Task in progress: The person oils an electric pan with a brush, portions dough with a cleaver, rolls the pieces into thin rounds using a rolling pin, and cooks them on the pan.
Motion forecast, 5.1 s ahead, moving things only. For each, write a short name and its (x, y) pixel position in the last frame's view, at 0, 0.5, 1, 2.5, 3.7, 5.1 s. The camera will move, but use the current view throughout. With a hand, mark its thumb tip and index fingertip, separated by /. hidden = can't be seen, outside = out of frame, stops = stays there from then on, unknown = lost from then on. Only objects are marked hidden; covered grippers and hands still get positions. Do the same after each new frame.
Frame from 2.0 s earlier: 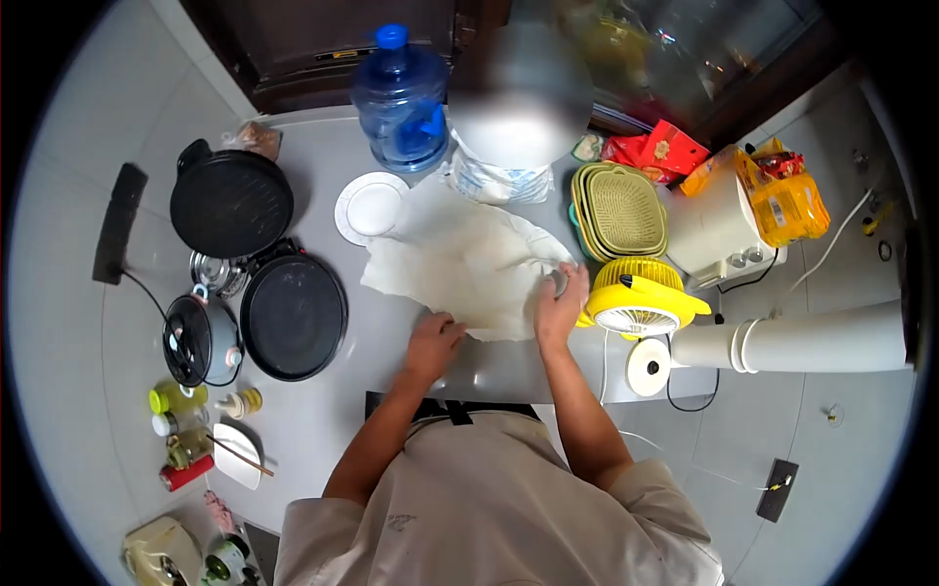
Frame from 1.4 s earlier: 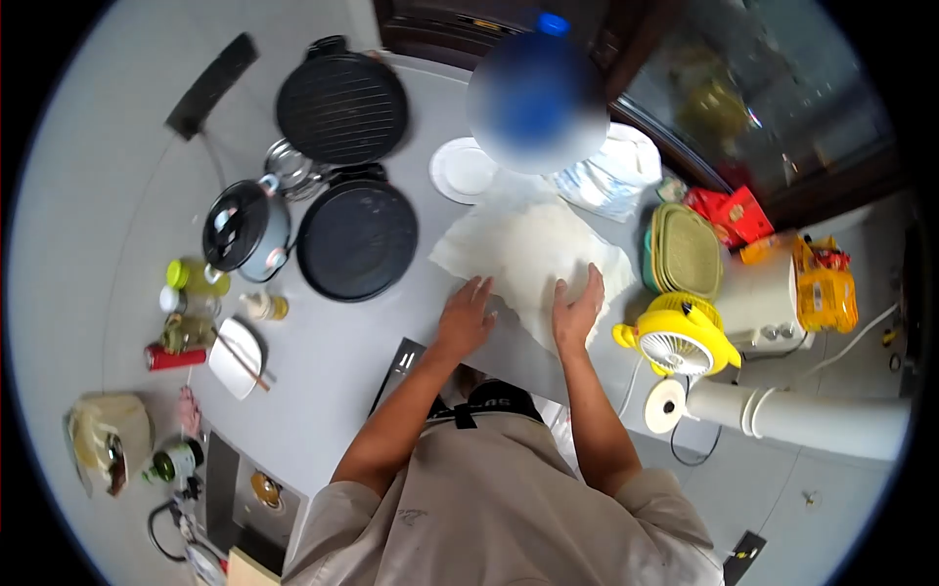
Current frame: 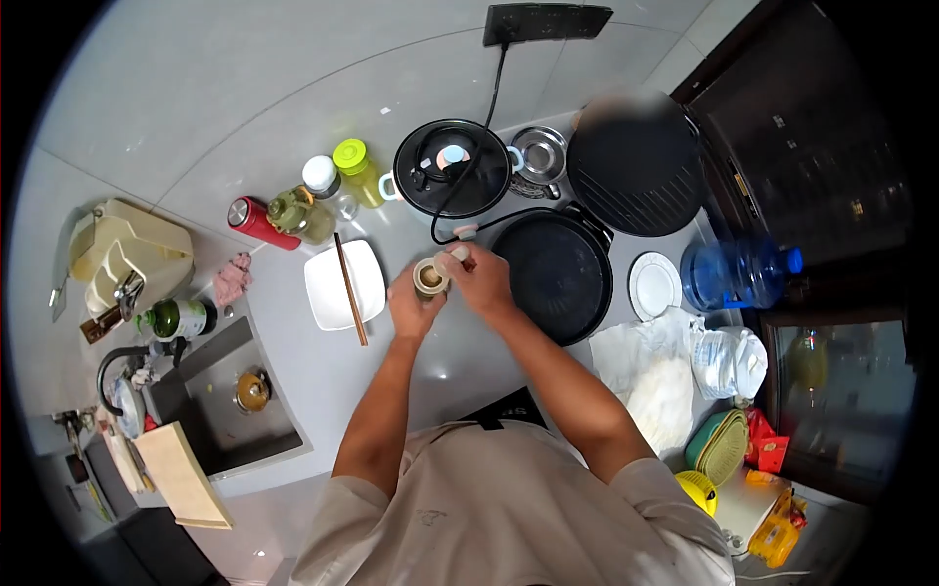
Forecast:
small oil jar: (430, 277) (490, 284) (488, 295) (485, 329) (482, 320) (476, 335)
oil brush with cream cap handle: (453, 258) (549, 282) (592, 259) (613, 306) (524, 294) (562, 330)
left hand: (446, 290)/(429, 264) (497, 309)/(486, 276) (503, 317)/(493, 287) (498, 352)/(487, 318) (496, 341)/(484, 309) (484, 357)/(476, 325)
right hand: (444, 259)/(451, 253) (573, 274)/(569, 285) (597, 264)/(599, 261) (620, 312)/(617, 310) (541, 305)/(540, 291) (573, 338)/(577, 334)

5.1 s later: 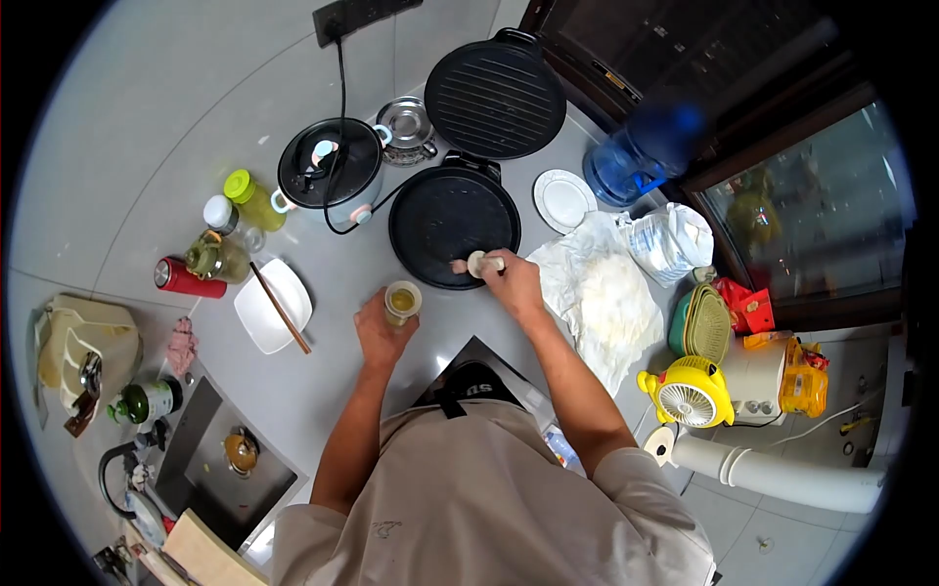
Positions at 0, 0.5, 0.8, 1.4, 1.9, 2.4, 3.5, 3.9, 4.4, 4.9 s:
small oil jar: (402, 302) (372, 306) (369, 315) stops
oil brush with cream cap handle: (478, 264) (389, 294) (368, 310) stops
thin dough round: hidden hidden hidden hidden outside outside (177, 585) outside outside outside
left hand: (414, 316)/(393, 288) (379, 316)/(366, 298) (381, 331)/(357, 308) (299, 506)/(269, 502) outside outside outside outside outside outside
right hand: (486, 262)/(489, 258) (387, 295)/(391, 285) (361, 319)/(363, 306) (296, 491)/(282, 488) outside outside (172, 581)/(169, 573) (171, 585)/(169, 580) outside outside

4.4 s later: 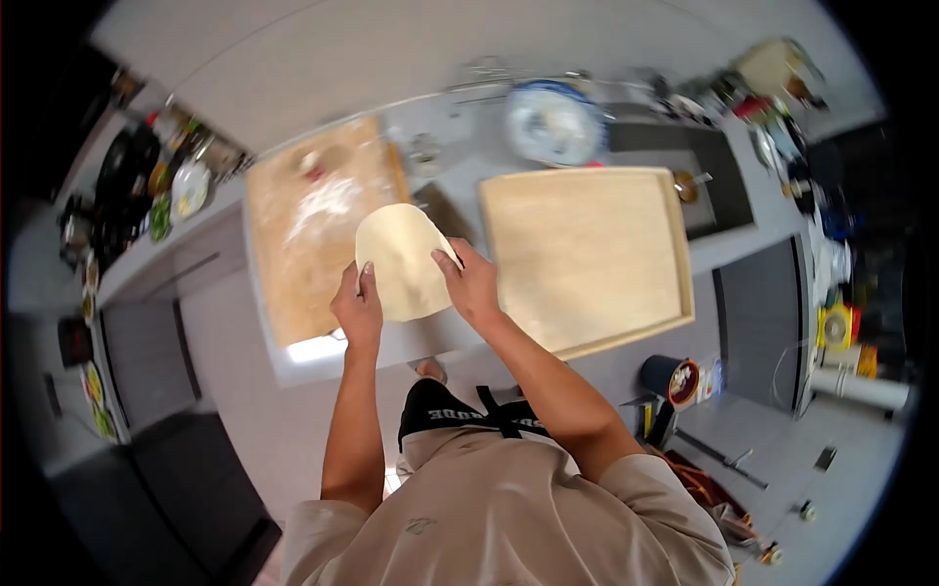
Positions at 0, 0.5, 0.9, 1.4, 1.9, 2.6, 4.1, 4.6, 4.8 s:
thin dough round: (403, 262) (765, 292) (806, 283) (826, 226) (812, 189) (806, 187) hidden hidden hidden
black electric pan lid: (823, 163) (823, 163) (823, 163) (823, 163) (823, 163) (823, 163) (806, 188) stops
left hand: (369, 267)/(364, 261) (766, 274)/(760, 268) (813, 266)/(810, 262) (832, 213)/(829, 210) (814, 179)/(811, 177) (806, 194)/(804, 187) (819, 197)/(822, 183) (812, 192)/(812, 173) (801, 200)/(799, 181)
right hand: (436, 252)/(442, 241) (786, 304)/(784, 301) (817, 291)/(814, 291) (835, 231)/(833, 232) (819, 190)/(818, 191) (811, 197)/(810, 187) (817, 209)/(818, 204) (818, 193)/(819, 189) (809, 194)/(810, 191)

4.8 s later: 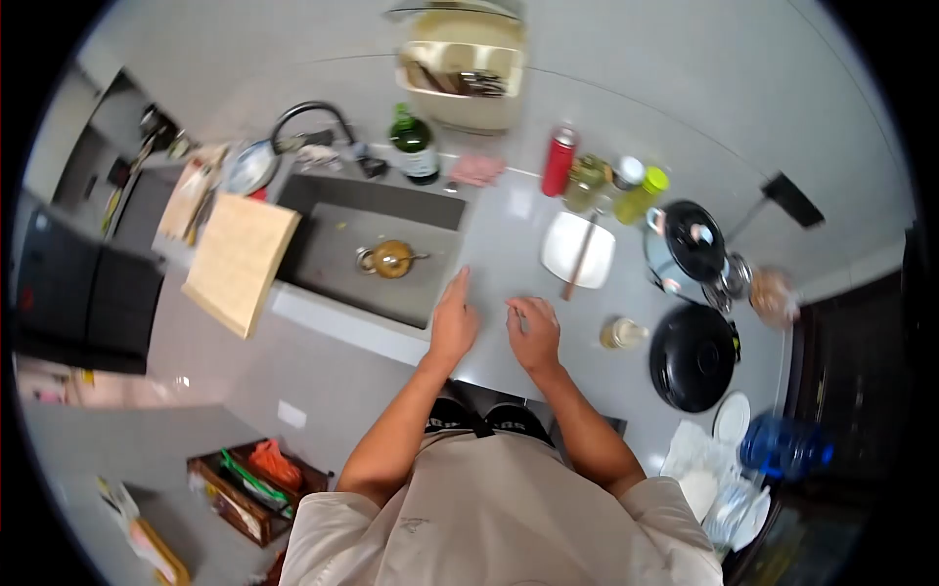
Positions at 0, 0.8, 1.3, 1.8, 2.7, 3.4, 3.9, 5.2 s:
clear plastic wrap: (251, 167) (251, 167) (251, 167) (248, 168) (231, 203) (230, 216) (226, 201) (211, 201)
dough lump: hidden hidden (260, 167) (260, 167) (260, 167) (250, 170) (248, 152) (187, 193)
left hand: (464, 308)/(466, 268) (187, 346)/(178, 327) (175, 271)/(174, 256) (212, 187)/(214, 173) (223, 187)/(228, 177) (229, 187)/(232, 182) (217, 183)/(220, 175) (210, 178)/(215, 169)
right hand: (514, 311)/(511, 303) (204, 346)/(201, 342) (203, 257)/(203, 254) (241, 167)/(248, 158) (222, 185)/(224, 180) (237, 173)/(244, 161) (234, 152)/(246, 142) (232, 161)/(235, 157)

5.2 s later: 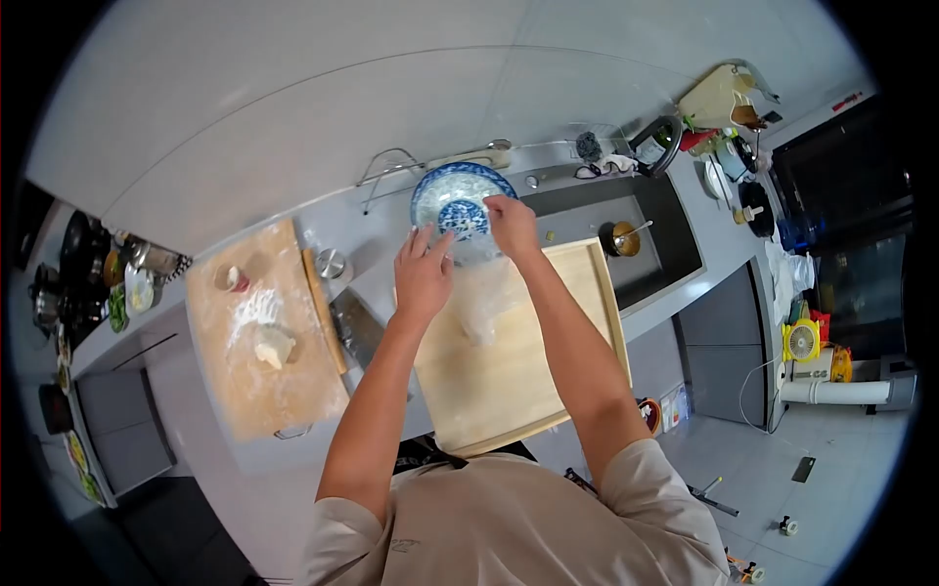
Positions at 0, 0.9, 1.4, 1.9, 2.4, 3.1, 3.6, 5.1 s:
dough lump: (273, 346) (273, 346) (273, 346) (277, 351) (268, 348) (282, 339) (274, 344) (247, 367)
cleaver with wooden handle: (357, 325) (357, 325) (357, 325) (357, 325) (357, 325) (368, 327) (357, 328) (266, 346)
left hand: (446, 257)/(449, 237) (436, 287)/(449, 263) (267, 351)/(271, 344) (258, 359)/(257, 344) (252, 368)/(253, 361) (281, 363)/(260, 324) (266, 368)/(248, 341) (243, 387)/(211, 358)
right hand: (491, 206)/(485, 197) (448, 212)/(444, 209) (275, 329)/(274, 328) (256, 332)/(266, 322) (263, 350)/(265, 336) (372, 388)/(373, 356) (363, 389)/(361, 361) (280, 386)/(287, 383)

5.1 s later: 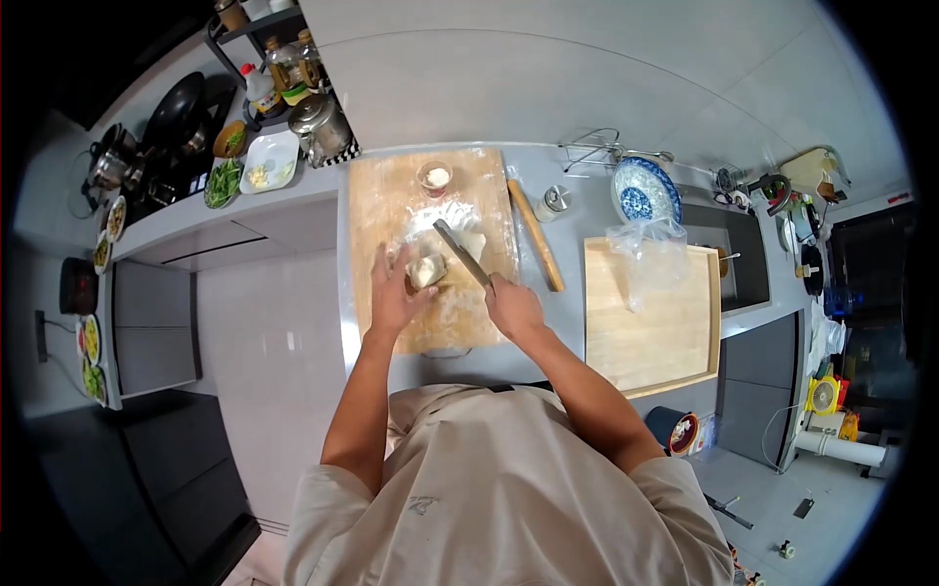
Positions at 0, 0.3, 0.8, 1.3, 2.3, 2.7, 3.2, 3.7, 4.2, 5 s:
dough lump: (425, 271) (426, 272) (424, 272) (407, 282) (401, 277) (397, 283) (392, 290) (395, 288) (397, 286) (404, 277)
cleaver with wooden handle: (462, 253) (456, 268) (436, 282) (441, 274) (496, 277) (424, 285) (406, 286) (444, 264) (515, 249) (461, 268)
left hand: (428, 287)/(407, 245) (426, 284)/(426, 265) (423, 294)/(417, 272) (416, 298)/(402, 271) (403, 289)/(389, 266) (401, 294)/(396, 276) (396, 299)/(394, 282) (413, 281)/(410, 263) (470, 252)/(481, 223) (411, 294)/(404, 265)
right hand: (495, 291)/(496, 291) (487, 306)/(490, 304) (475, 326)/(474, 322) (465, 313)/(471, 306) (497, 309)/(508, 291) (458, 319)/(464, 319) (442, 319)/(443, 316) (469, 308)/(474, 306) (528, 288)/(532, 279) (487, 302)/(488, 292)

